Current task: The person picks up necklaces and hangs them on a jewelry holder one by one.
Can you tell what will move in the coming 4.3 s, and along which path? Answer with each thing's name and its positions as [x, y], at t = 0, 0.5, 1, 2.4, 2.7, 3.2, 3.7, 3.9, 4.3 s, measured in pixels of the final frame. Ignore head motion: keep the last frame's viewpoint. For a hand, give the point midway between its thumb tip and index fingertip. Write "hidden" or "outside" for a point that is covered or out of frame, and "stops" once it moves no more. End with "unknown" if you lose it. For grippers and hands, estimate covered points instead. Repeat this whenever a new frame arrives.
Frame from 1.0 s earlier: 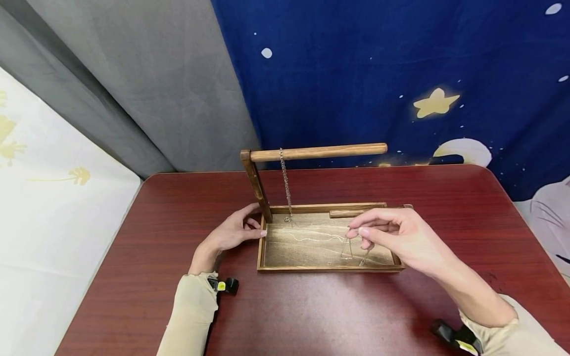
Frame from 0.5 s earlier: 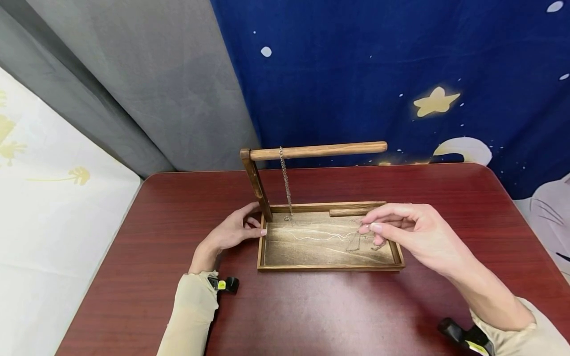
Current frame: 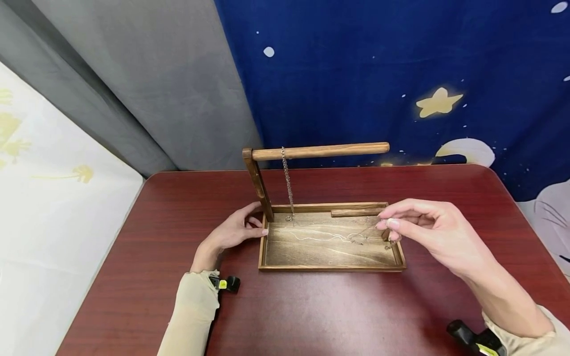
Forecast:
thin chain necklace with pendant: [373, 231] [400, 227] [416, 223] [436, 196] [433, 190] [418, 177] [415, 171] [409, 167] [401, 163]
right hand: [381, 221] [402, 213] [423, 208] [452, 183] [445, 174] [432, 163] [424, 155] [419, 150] [411, 143]

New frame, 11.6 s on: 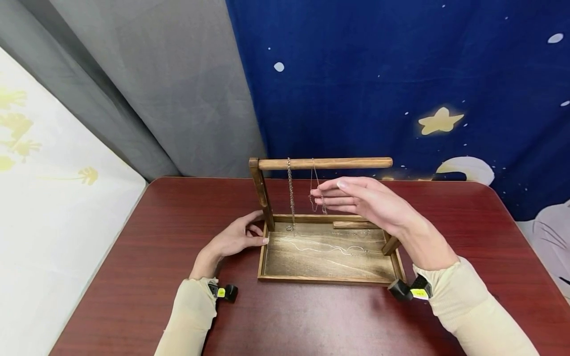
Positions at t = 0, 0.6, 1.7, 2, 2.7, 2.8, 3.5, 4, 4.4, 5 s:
right hand: [323, 187] [337, 188] [357, 207] [356, 217] [352, 233] [353, 236] [347, 246] [348, 248] [343, 247] [340, 247]

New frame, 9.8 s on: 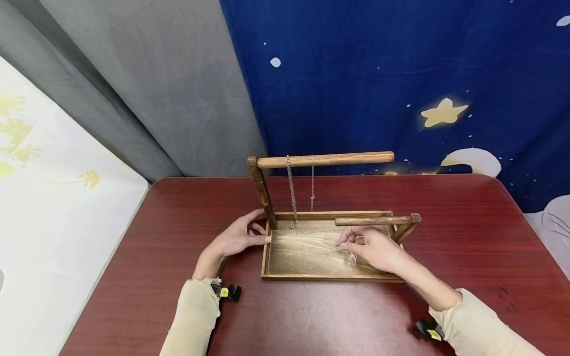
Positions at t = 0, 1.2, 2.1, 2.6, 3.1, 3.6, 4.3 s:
smooth bright silver necklace: [336, 247] [335, 249] [345, 258] [353, 252] [357, 251] [363, 248] [382, 244]
right hand: [337, 246] [336, 251] [340, 256] [347, 250] [354, 249] [367, 240] [384, 237]

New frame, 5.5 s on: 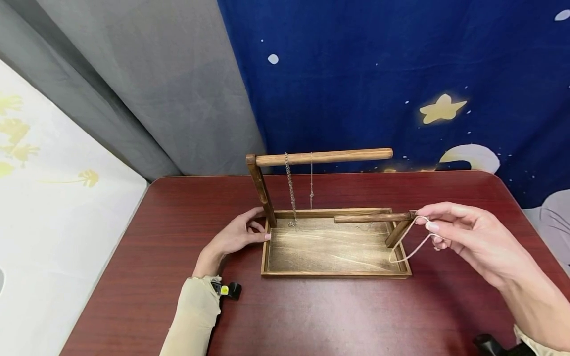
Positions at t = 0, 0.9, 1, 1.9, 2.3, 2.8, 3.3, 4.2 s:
smooth bright silver necklace: [414, 239] [433, 220] [432, 221] [427, 207] [424, 200] [413, 194] [408, 187] [395, 172]
right hand: [421, 221] [441, 204] [440, 203] [432, 191] [428, 184] [419, 180] [413, 174] [404, 152]

